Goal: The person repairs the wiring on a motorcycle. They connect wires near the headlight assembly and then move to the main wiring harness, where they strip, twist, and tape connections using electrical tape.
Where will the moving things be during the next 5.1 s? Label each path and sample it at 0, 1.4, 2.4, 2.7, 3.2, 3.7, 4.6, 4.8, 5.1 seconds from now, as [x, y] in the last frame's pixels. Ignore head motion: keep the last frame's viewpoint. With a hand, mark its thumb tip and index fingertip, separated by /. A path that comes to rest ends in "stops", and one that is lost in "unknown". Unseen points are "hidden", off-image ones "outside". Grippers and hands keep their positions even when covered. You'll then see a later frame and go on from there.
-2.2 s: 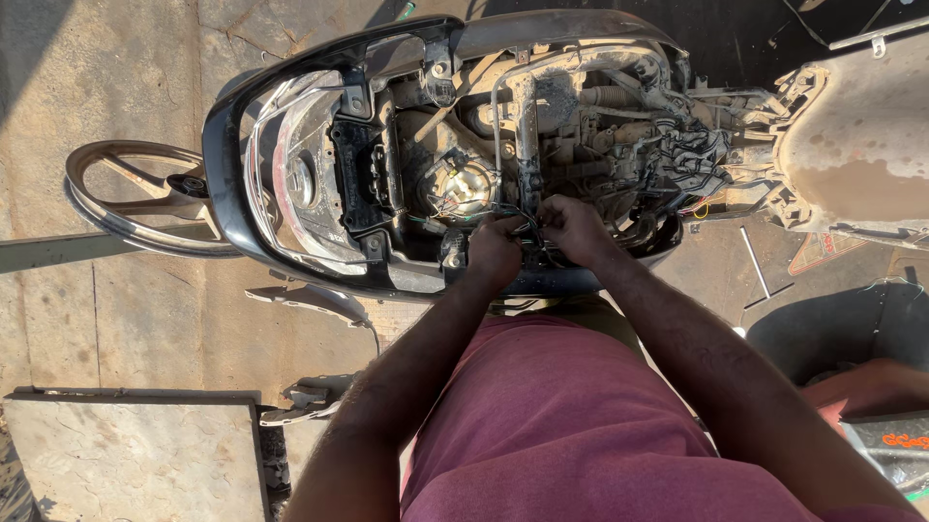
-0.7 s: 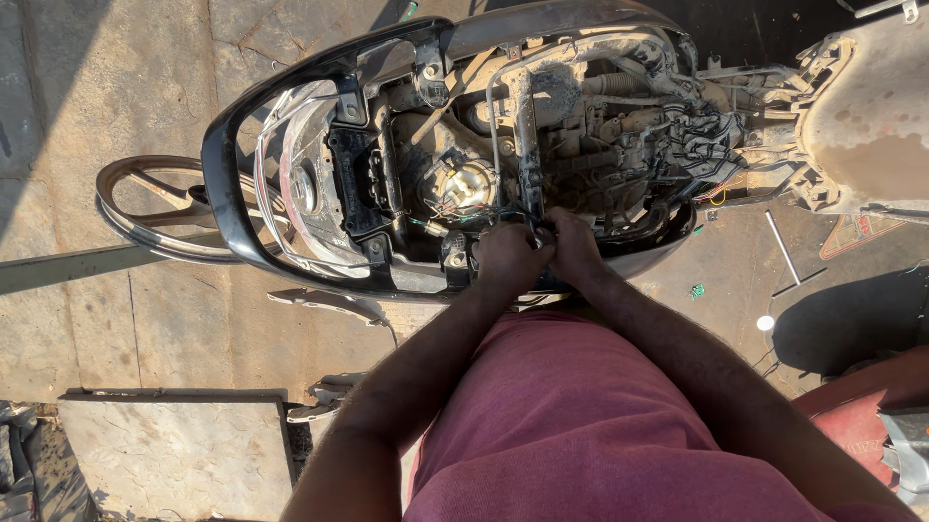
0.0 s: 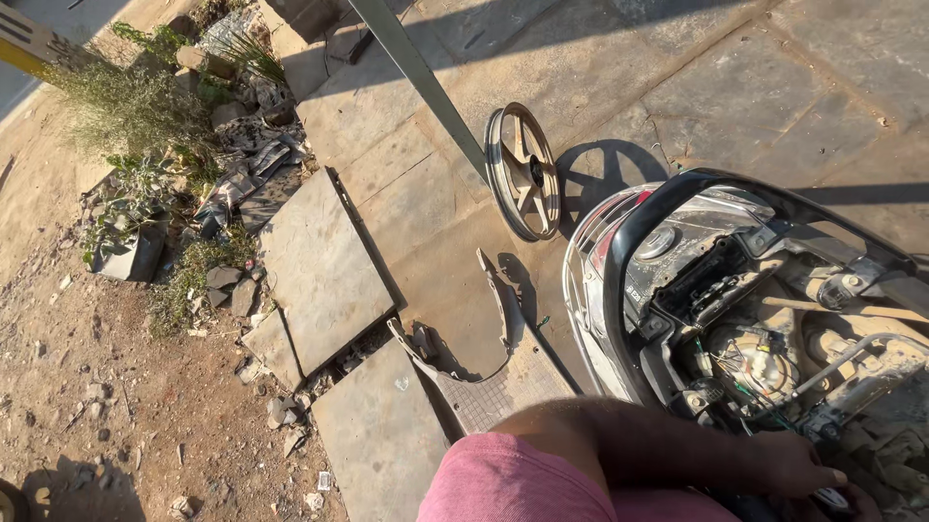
roll of black electrical tape: [830, 497] [729, 447] [732, 444] [754, 453] [782, 443] [746, 436] [731, 440] [752, 448] [771, 434]
black-wrapped wiring harness: [813, 476] [744, 449] [742, 448] [749, 454] [729, 456] [736, 446] [749, 441] [752, 445] [747, 452]
left hand: [883, 487]/[831, 495] [736, 439]/[744, 444] [742, 451]/[717, 438] [763, 477]/[737, 462] [808, 450]/[766, 436] [751, 424]/[739, 414] [732, 436]/[718, 434] [757, 447]/[732, 439] [779, 462]/[753, 439]
right hand: [805, 456]/[821, 439] [737, 459]/[741, 451] [737, 462]/[747, 463] [737, 462]/[745, 456] [720, 455]/[729, 456] [748, 454]/[769, 450] [748, 453]/[758, 456] stops

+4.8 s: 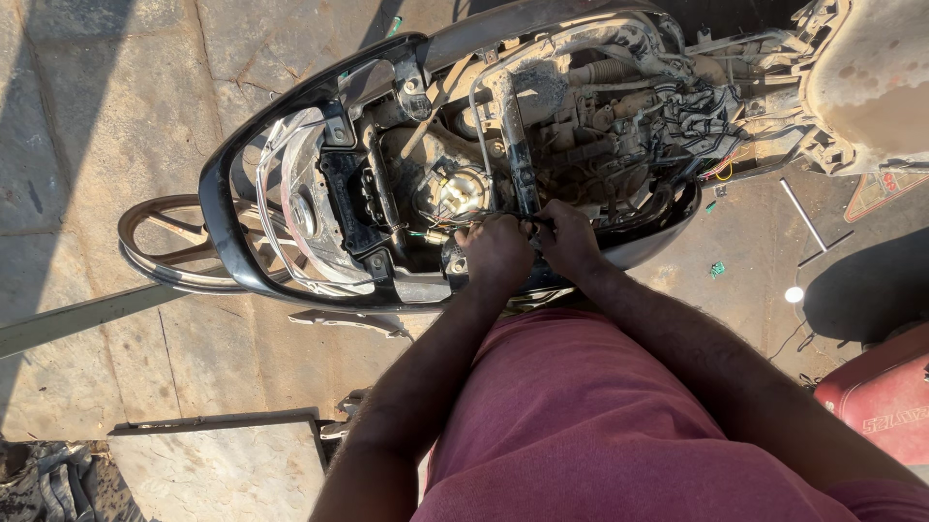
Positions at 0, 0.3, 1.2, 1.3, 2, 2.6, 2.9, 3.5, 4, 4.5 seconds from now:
roll of black electrical tape: [527, 228] [518, 213] [525, 204] [524, 211] [521, 230] [529, 206] [513, 215] [512, 226] [507, 215] [526, 183]
left hand: [527, 226]/[517, 236] [537, 225]/[519, 225] [513, 239]/[504, 237] [514, 237]/[505, 233] [529, 240]/[511, 235] [540, 194]/[517, 198] [501, 206]/[495, 210] [515, 236]/[507, 234] [518, 219]/[500, 223] [520, 185]/[508, 183]
right hand: [537, 226]/[540, 221] [533, 229]/[534, 227] [532, 231]/[532, 216] [533, 227]/[532, 216] [534, 229]/[533, 222] [527, 241]/[530, 230] [522, 243]/[526, 221] [535, 225]/[529, 213] [534, 230]/[527, 223] [528, 242]/[521, 230]

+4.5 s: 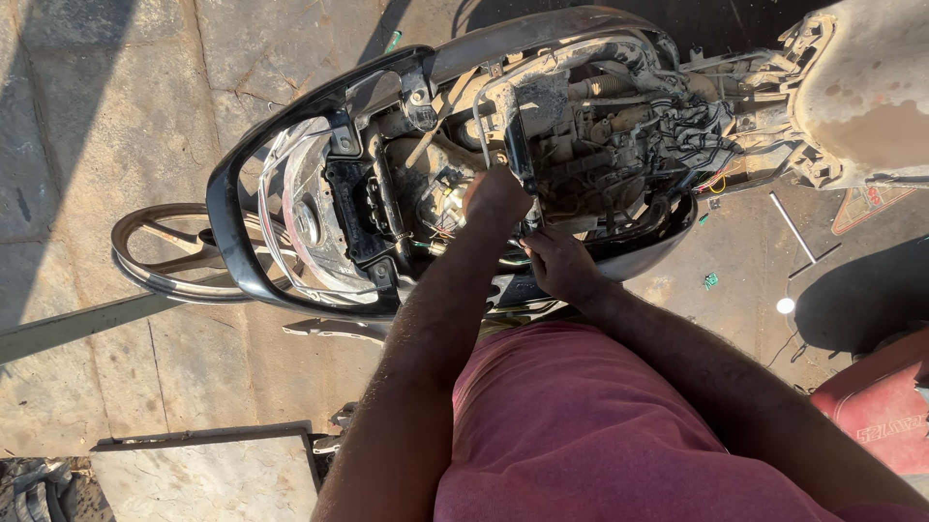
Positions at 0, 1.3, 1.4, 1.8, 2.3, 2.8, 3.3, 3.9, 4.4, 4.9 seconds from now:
roll of black electrical tape: [527, 194] [499, 244] [494, 230] [511, 190] [507, 234] [512, 239] [490, 213] [491, 192] [510, 234] [483, 234]
black-wrapped wiring harness: [520, 244] [511, 236] [511, 236] [510, 242] [502, 233] [510, 229] [510, 237] [509, 242] [505, 225] [500, 229]
left hand: [522, 196]/[510, 194] [504, 247]/[494, 249] [506, 236]/[484, 242] [525, 182]/[481, 180] [500, 249]/[492, 242] [520, 241]/[510, 246] [504, 225]/[489, 234] [500, 187]/[488, 193] [514, 238]/[506, 238] [491, 231]/[479, 240]
right hand: [529, 252]/[523, 240] [526, 239]/[519, 229] [529, 241]/[517, 233] [519, 251]/[521, 235] [519, 234]/[516, 223] [522, 230]/[520, 224] [523, 238]/[521, 234] [512, 250]/[512, 227] [517, 228]/[515, 216] [516, 237]/[507, 228]

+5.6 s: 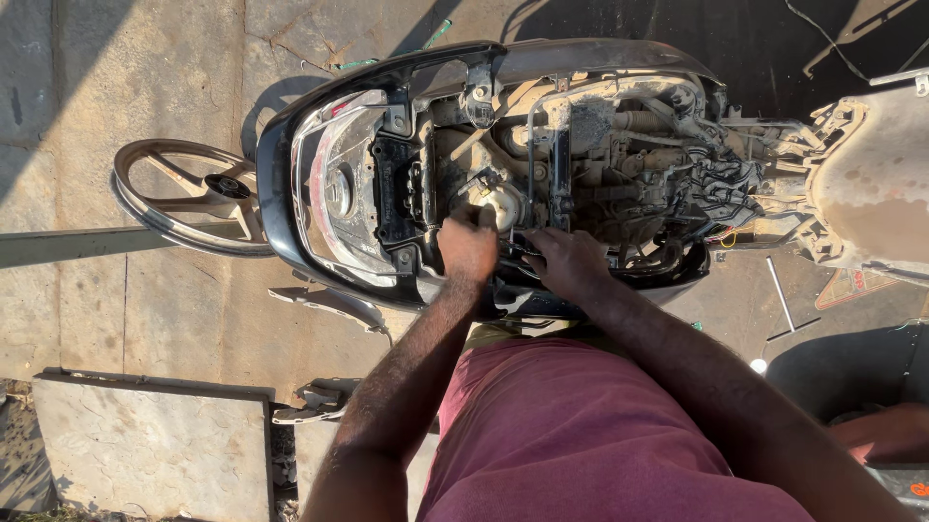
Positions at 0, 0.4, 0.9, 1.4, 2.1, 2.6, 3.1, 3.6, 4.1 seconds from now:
roll of black electrical tape: [483, 218] [521, 248] [506, 251] [523, 203] [508, 245] [510, 244] [484, 222] [520, 197] [509, 219]
left hand: [492, 209]/[487, 217] [531, 269]/[514, 260] [520, 260]/[501, 261] [530, 195]/[493, 199] [499, 253]/[493, 252] [524, 251]/[505, 259] [498, 227]/[487, 230] [528, 192]/[511, 181] [474, 240]/[470, 236]
right hand: [525, 260]/[527, 232] [526, 241]/[529, 227] [528, 246]/[519, 233] [520, 264]/[522, 244] [522, 253]/[529, 231] [533, 240]/[525, 231] [533, 251]/[514, 236] [523, 254]/[522, 241] [516, 250]/[517, 221]

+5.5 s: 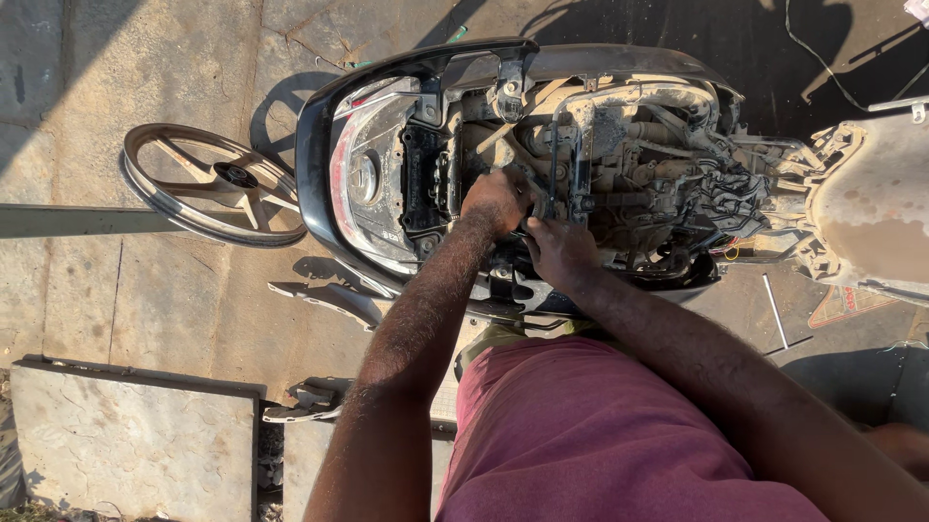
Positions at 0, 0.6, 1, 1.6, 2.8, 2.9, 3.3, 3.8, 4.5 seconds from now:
roll of black electrical tape: [520, 193] [530, 214] [529, 212] [540, 216] [535, 220] [532, 225] [484, 196] [517, 183] [509, 216]
black-wrapped wiring harness: [518, 236] [523, 239] [528, 236] [528, 235] [539, 238] [534, 242] [507, 233] [504, 241] [504, 243]
left hand: [533, 191]/[521, 185] [532, 242]/[518, 228] [544, 236]/[529, 224] [539, 236]/[515, 232] [531, 232]/[510, 237] [526, 231]/[500, 235] [487, 208]/[474, 216] [524, 186]/[521, 167] [498, 244]/[491, 243]
right hand: [526, 243]/[529, 233] [542, 230]/[529, 206] [529, 224]/[519, 186] [532, 220]/[532, 209] [541, 214]/[530, 205] [535, 220]/[526, 210] [519, 232]/[515, 226] [508, 254]/[514, 237] [531, 228]/[509, 192]

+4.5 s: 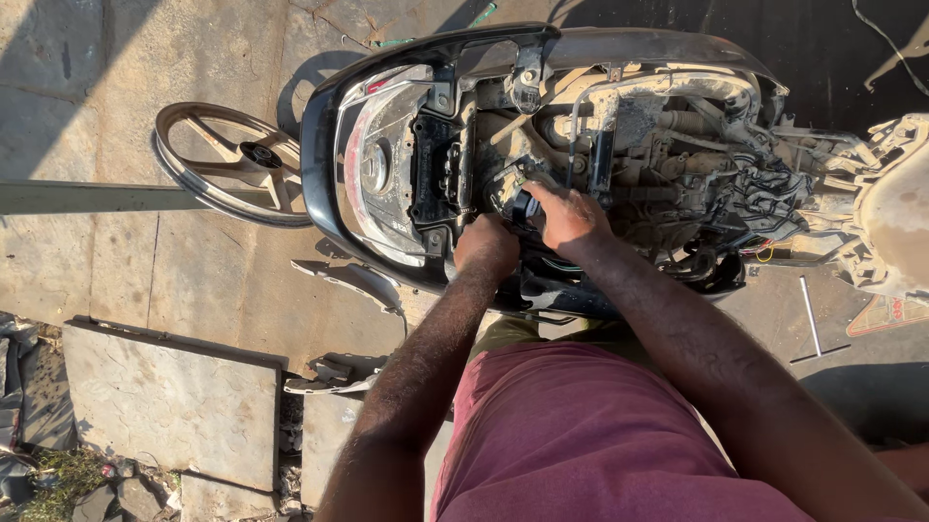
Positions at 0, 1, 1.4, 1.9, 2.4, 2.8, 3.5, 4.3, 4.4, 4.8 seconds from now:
roll of black electrical tape: [524, 207] [542, 214] [541, 223] [499, 210] [546, 186] [526, 202] [539, 221] [528, 217] [528, 214] [593, 202]
left hand: [512, 236]/[504, 234] [529, 233]/[511, 240] [526, 233]/[503, 235] [493, 218]/[473, 183] [556, 189]/[535, 156] [499, 231]/[494, 224] [523, 256]/[510, 248] [520, 227]/[517, 237] [523, 231]/[520, 240] [511, 229]/[514, 234]
right hand: [546, 221]/[525, 183] [551, 212]/[543, 195] [540, 232]/[546, 216] [537, 229]/[532, 219] [535, 254]/[529, 242] [535, 229]/[524, 204] [538, 232]/[534, 213] [539, 236]/[544, 231] [537, 239]/[535, 231] [608, 214]/[600, 211]

